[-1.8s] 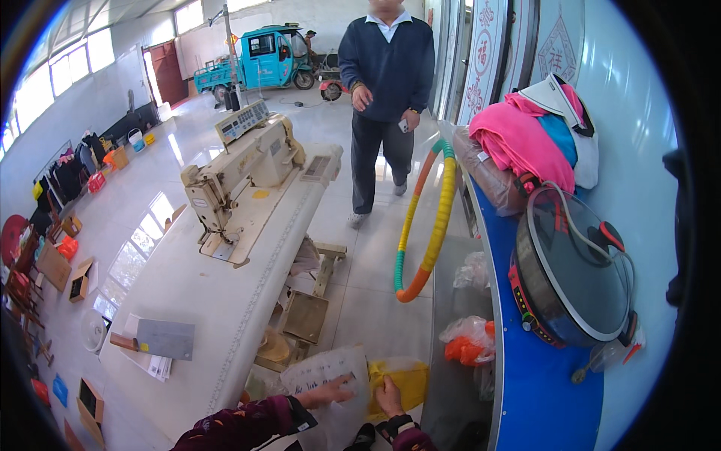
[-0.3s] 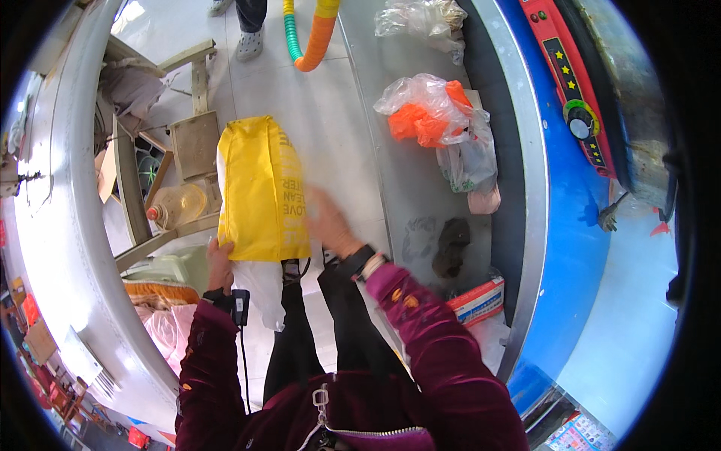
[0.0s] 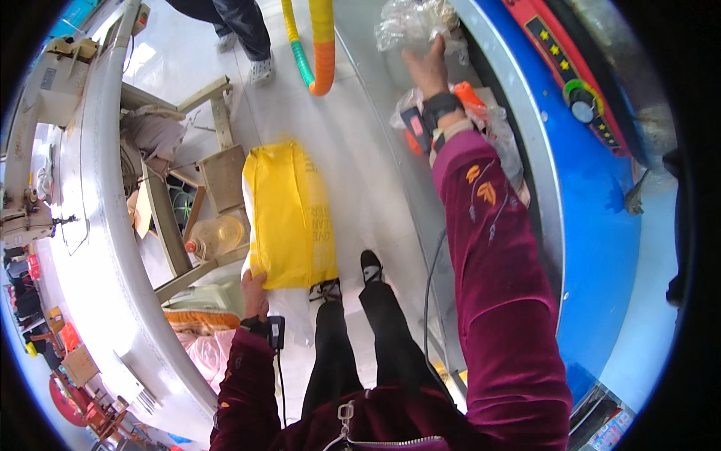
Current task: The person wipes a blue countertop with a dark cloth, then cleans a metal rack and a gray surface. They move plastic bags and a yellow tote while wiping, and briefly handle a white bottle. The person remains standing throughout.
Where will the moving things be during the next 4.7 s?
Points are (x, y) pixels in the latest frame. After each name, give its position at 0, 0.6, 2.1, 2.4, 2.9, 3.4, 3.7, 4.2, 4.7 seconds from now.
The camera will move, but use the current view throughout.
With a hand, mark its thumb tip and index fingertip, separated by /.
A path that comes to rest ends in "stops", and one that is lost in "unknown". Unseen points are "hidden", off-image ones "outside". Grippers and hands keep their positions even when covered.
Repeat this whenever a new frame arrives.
yellow tote bag: (288, 216) (289, 215) (296, 216) (297, 213) (304, 212) (304, 218) (311, 222) (321, 213) (309, 206)
white printed plastic bag: (291, 313) (295, 310) (293, 305) (290, 303) (292, 303) (295, 308) (296, 308) (280, 264) (308, 271)
bunch of orange and clear plastic bags: (456, 110) (443, 116) (465, 115) (499, 114) (515, 117) (494, 125) (489, 118) (470, 123) (470, 123)
left hand: (263, 273)/(261, 262) (263, 270)/(263, 261) (267, 269)/(266, 260) (267, 267)/(267, 259) (270, 266)/(270, 257) (273, 271)/(273, 261) (283, 270)/(282, 262) (301, 259)/(298, 253) (280, 259)/(289, 253)
right hand: (402, 57)/(438, 37) (403, 106)/(426, 83) (468, 149)/(464, 125) (495, 147)/(507, 131) (508, 143)/(524, 136) (477, 158)/(499, 142) (485, 151)/(499, 139) (368, 249)/(362, 218) (348, 234)/(343, 222)

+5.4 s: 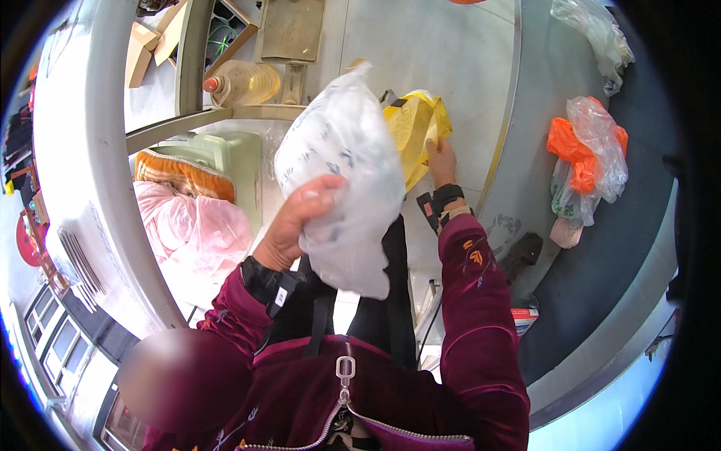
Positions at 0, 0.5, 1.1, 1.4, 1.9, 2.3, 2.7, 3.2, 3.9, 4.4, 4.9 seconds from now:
yellow tote bag: (417, 133) (413, 120) (415, 131) (381, 128) (339, 96) (344, 107) (355, 125) (368, 129) (387, 108) stops
white printed plastic bag: (341, 175) (376, 188) (358, 229) (330, 206) (322, 163) hidden hidden hidden hidden hidden hidden
dark cloth: (520, 255) (520, 255) (520, 255) (520, 255) (520, 255) (527, 245) (539, 277) (496, 228) (542, 265) (487, 261) (547, 253)
left hand: (327, 200)/(345, 182) (382, 190)/(381, 186) (355, 166)/(365, 161) (328, 119)/(339, 116) (317, 126)/(315, 124) (309, 152)/(311, 150) (326, 174)/(329, 172) (373, 192)/(376, 191) (482, 194)/(499, 192) (481, 198)/(497, 198) (479, 198)/(495, 199)
right hand: (426, 139)/(427, 139) (420, 161)/(421, 153) (384, 203)/(376, 198) (360, 193)/(352, 183) (430, 176)/(439, 162) (511, 234)/(523, 247) (533, 263)/(539, 275) (469, 233)/(488, 226) (533, 254)/(542, 262) (474, 254)/(491, 253) (537, 248)/(550, 254)

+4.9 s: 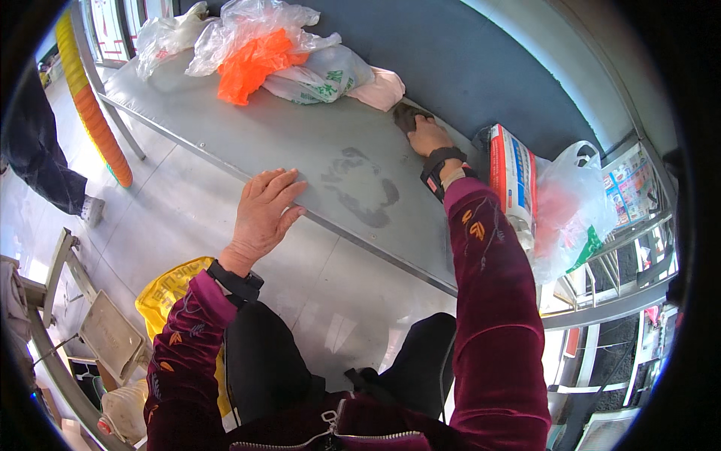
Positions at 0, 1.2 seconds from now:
dark cloth: (410, 117) (495, 267)
right hand: (407, 135)/(416, 118) (495, 295)/(504, 271)

